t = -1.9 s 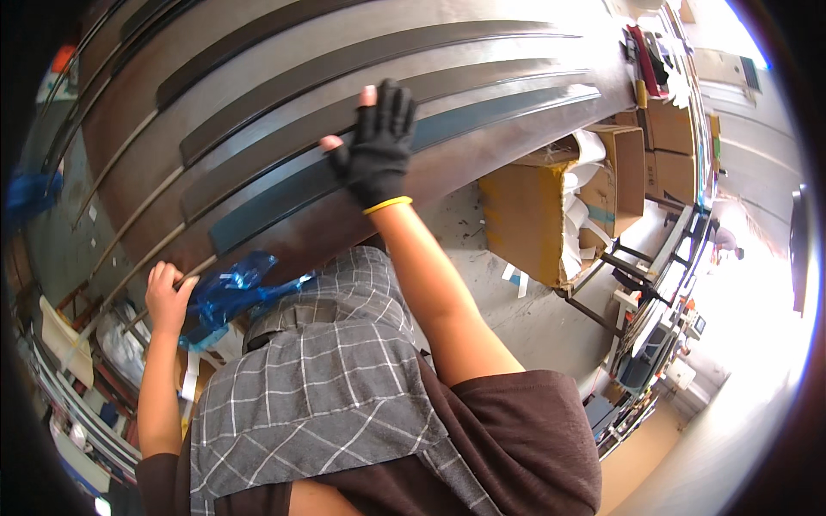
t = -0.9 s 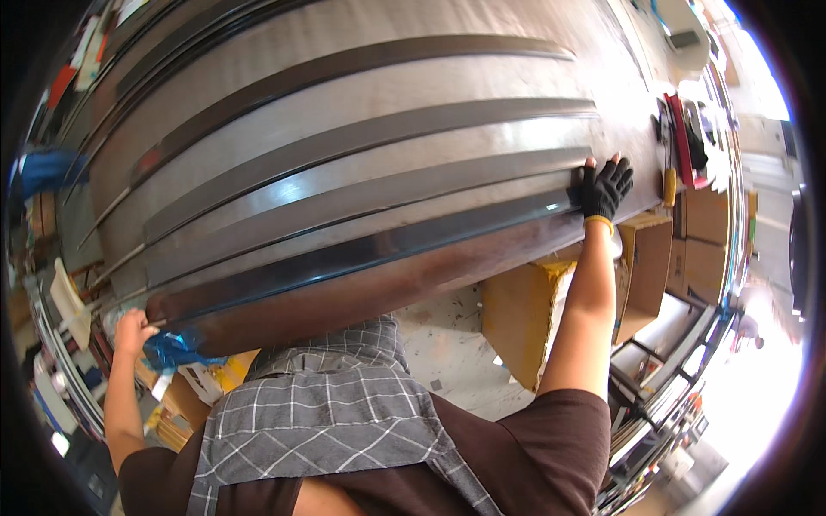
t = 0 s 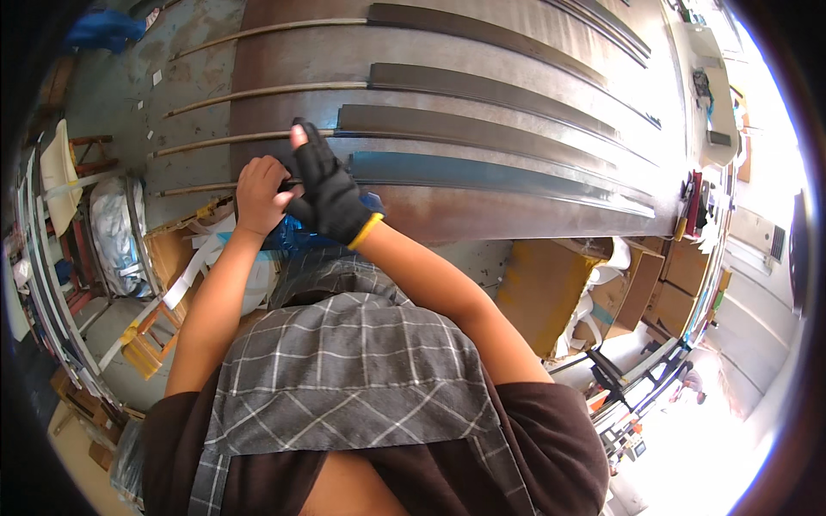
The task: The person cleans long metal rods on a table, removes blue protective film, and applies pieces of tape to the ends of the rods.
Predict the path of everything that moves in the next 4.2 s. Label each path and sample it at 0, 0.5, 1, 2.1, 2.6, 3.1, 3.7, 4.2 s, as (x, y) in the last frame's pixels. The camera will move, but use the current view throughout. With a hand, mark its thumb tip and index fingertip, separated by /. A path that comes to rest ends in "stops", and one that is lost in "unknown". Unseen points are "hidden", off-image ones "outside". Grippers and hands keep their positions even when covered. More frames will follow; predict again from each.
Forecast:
metal rod with dark strip: (432, 172) (442, 169) (444, 169) (429, 164) (423, 165) (465, 161) (467, 79) outside
blue film strip: (484, 177) (484, 177) (471, 184) (466, 180) (564, 177) (568, 307) (464, 208) (466, 144)
black glove with yellow cuff: (329, 193) (397, 182) (398, 178) (382, 187) (626, 232) (518, 324) (505, 136) (483, 36)
left hand: (301, 187)/(283, 180) (300, 182)/(276, 180) (298, 180)/(274, 180) (245, 184)/(232, 179) (232, 184)/(212, 183) (221, 185)/(196, 189) (161, 152)/(140, 161) (198, 17)/(178, 29)
right hand: (281, 206)/(298, 135) (356, 175)/(371, 170) (354, 173)/(373, 164) (349, 176)/(352, 166) (626, 204)/(628, 197) (535, 295)/(533, 296) (523, 76)/(492, 86) outside/(447, 6)

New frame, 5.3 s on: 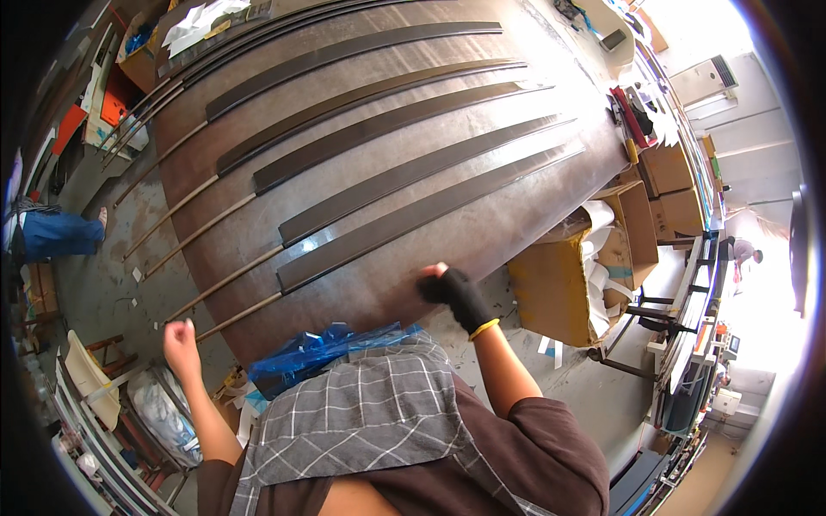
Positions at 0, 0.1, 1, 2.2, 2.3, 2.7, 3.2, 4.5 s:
metal rod with dark strip: (342, 139) (342, 139) (335, 156) (392, 164) (393, 161) (319, 166) (335, 149) (393, 167)
black glove with yellow cuff: (460, 298) (470, 280) (294, 163) (558, 91) (549, 87) (407, 111) (264, 175) (544, 78)
left hand: (187, 321)/(185, 330) (189, 282)/(182, 283) (228, 224)/(214, 226) (195, 251)/(186, 243) (199, 253)/(187, 248) (217, 233)/(201, 233) (217, 232)/(200, 230) (187, 261)/(179, 253)
right hand: (438, 267)/(423, 273) (453, 246)/(441, 252) (260, 181)/(265, 134) (540, 83)/(550, 72) (529, 74)/(546, 65) (377, 121)/(381, 80) (227, 194)/(233, 146) (524, 66)/(532, 53)

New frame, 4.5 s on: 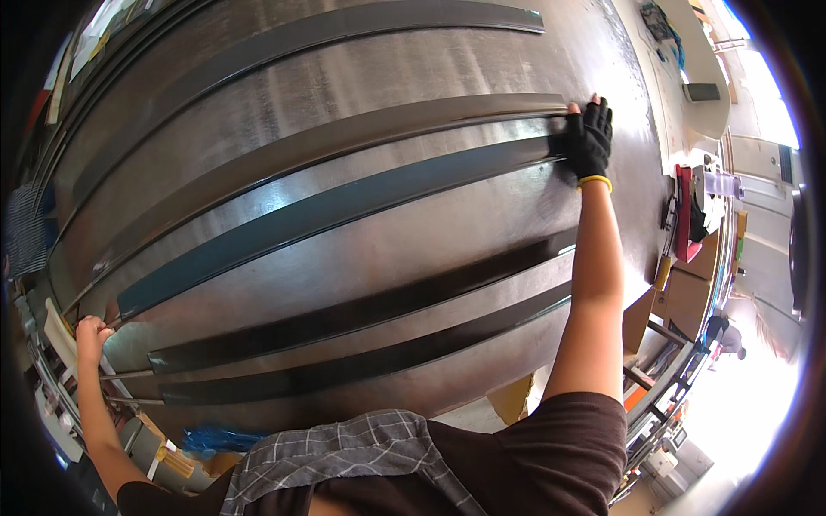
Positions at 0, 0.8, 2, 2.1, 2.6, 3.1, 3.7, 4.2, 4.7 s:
metal rod with dark strip: (336, 206) (230, 232) (246, 202) (246, 203) (259, 203) (260, 201) (254, 201) (240, 186) (225, 162)
crumpled blue film pile: (217, 441) (217, 441) (217, 441) (217, 441) (217, 441) (217, 441) (217, 441) (217, 441) (206, 424)
blue film strip: (348, 201) (348, 201) (348, 201) (348, 201) (348, 201) (348, 201) (298, 182) (673, 451) (320, 369)
black glove with yellow cuff: (589, 142) (206, 261) (192, 289) (174, 299) (148, 305) (149, 303) (149, 320) hidden (222, 504)
left hand: (108, 336)/(101, 329) (113, 330)/(103, 331) (114, 323)/(104, 329) (117, 322)/(105, 328) (119, 323)/(106, 328) (119, 322)/(107, 327) (119, 323)/(107, 327) (108, 324)/(97, 321) (171, 450)/(175, 448)
right hand: (563, 111)/(585, 92) (180, 279)/(157, 218) (166, 275)/(170, 265) (150, 290)/(154, 280) (131, 308)/(136, 297) (132, 300)/(136, 295) (130, 311)/(129, 302) unknown

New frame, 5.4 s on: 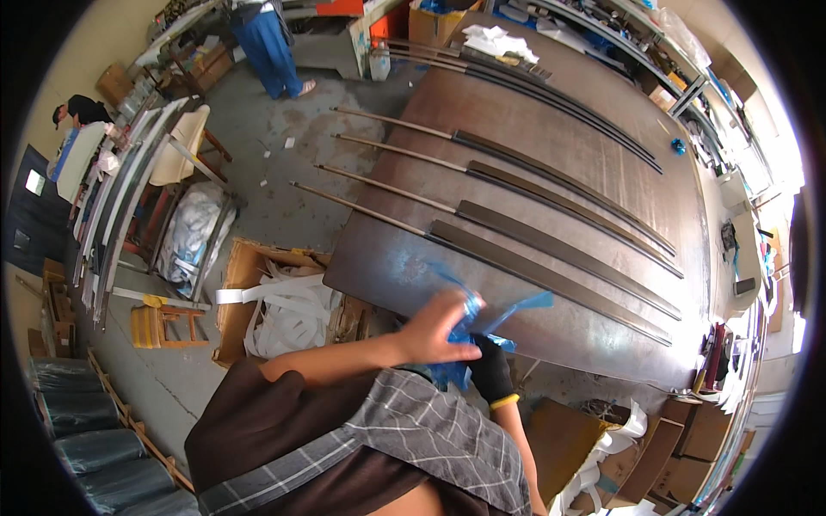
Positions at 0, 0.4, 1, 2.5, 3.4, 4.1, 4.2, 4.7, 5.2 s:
crumpled blue film pile: (454, 348) (506, 458) (523, 497) hidden hidden hidden hidden hidden hidden
blue film strip: (458, 346) (509, 462) (529, 501) hidden hidden hidden hidden hidden hidden
blue film strip: (503, 316) (518, 459) (533, 505) hidden hidden hidden hidden hidden hidden
black glove with yellow cuff: (490, 370) (521, 481) outside (563, 453) (220, 504) (236, 297) (240, 300) (241, 216) (289, 93)
left hand: (475, 345)/(478, 310) (499, 475)/(506, 464) (546, 493)/(540, 495) (546, 454)/(542, 452) (181, 485)/(192, 478) (113, 361)/(120, 360) (117, 319)/(123, 320) (188, 188)/(192, 186) (235, 98)/(235, 100)
right hand: (465, 354)/(467, 339) (520, 471)/(525, 462) (527, 508)/(532, 505) (555, 456)/(552, 449) (285, 488)/(279, 472) (229, 299)/(244, 297) (232, 302)/(247, 302) (233, 224)/(243, 224) (281, 89)/(291, 90)

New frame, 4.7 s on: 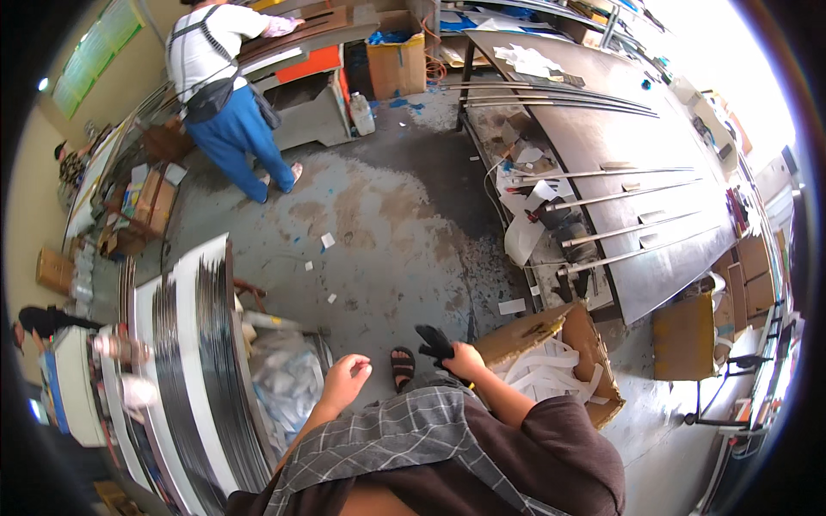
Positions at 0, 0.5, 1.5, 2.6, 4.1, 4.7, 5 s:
black glove with yellow cuff: (439, 348) (402, 185) (491, 72) (560, 56) stops
black-wrapped metal rod: hidden hidden (546, 59) (535, 40) (516, 28) (512, 14) (512, 14)
black-wrapped metal rod: hidden hidden (549, 59) (536, 41) (516, 30) (513, 18) (513, 18)
dark tape piece: hidden hidden hidden hidden (537, 48) (526, 22) (519, 22)
white backing paper: hidden hidden hidden hidden (541, 51) (524, 48) (524, 48)
left hand: (369, 368)/(367, 362) (288, 212)/(287, 214) (434, 29)/(438, 36) (550, 53)/(543, 64) (529, 46)/(545, 51) (532, 20)/(535, 22) (521, 21)/(524, 24)
right hand: (444, 363)/(450, 355) (391, 174)/(398, 172) (486, 49)/(496, 54) (466, 35)/(465, 40) (469, 40)/(464, 44) (520, 44)/(516, 46) (487, 43)/(482, 45)

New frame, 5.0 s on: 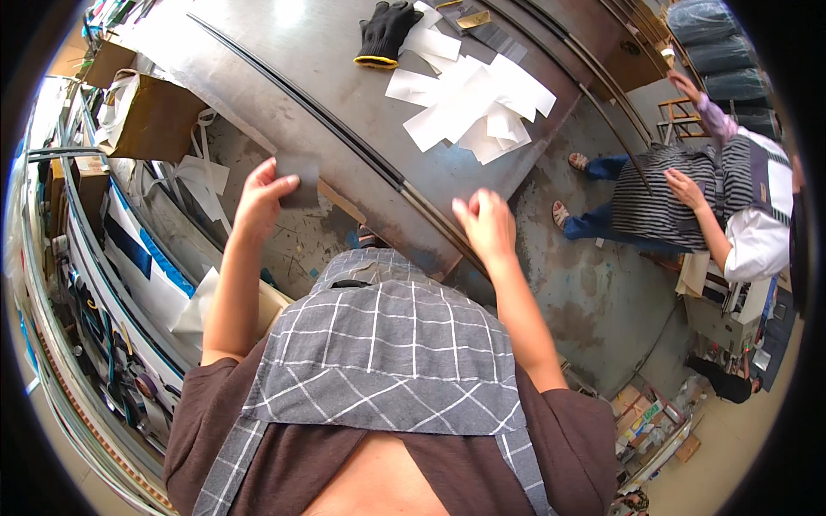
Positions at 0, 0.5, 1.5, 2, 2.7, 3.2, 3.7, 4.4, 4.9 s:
black-wrapped metal rod: (381, 172) (378, 161) (377, 156) (375, 162) (373, 173) (360, 183) (364, 179) (375, 166) (391, 151)
black-wrapped metal rod: (385, 166) (380, 154) (368, 156) stops
dark tape piece: (297, 182) (380, 196) (383, 188) (379, 205) (395, 188) (396, 191) (402, 189) (399, 192) hidden
left hand: (294, 176)/(298, 164) (385, 171)/(383, 176) (388, 161)/(385, 167) (392, 176)/(390, 176) (376, 182)/(397, 184) (380, 195)/(389, 187) (383, 192)/(392, 183) (389, 181)/(398, 171) (363, 163)/(371, 153)
right hand: (457, 206)/(478, 208) (482, 249)/(493, 270) (480, 253)/(492, 275) (403, 192)/(423, 214) (437, 242)/(443, 244) (442, 262)/(434, 277) (449, 267)/(437, 278) (447, 254)/(441, 257) (506, 108)/(513, 103)

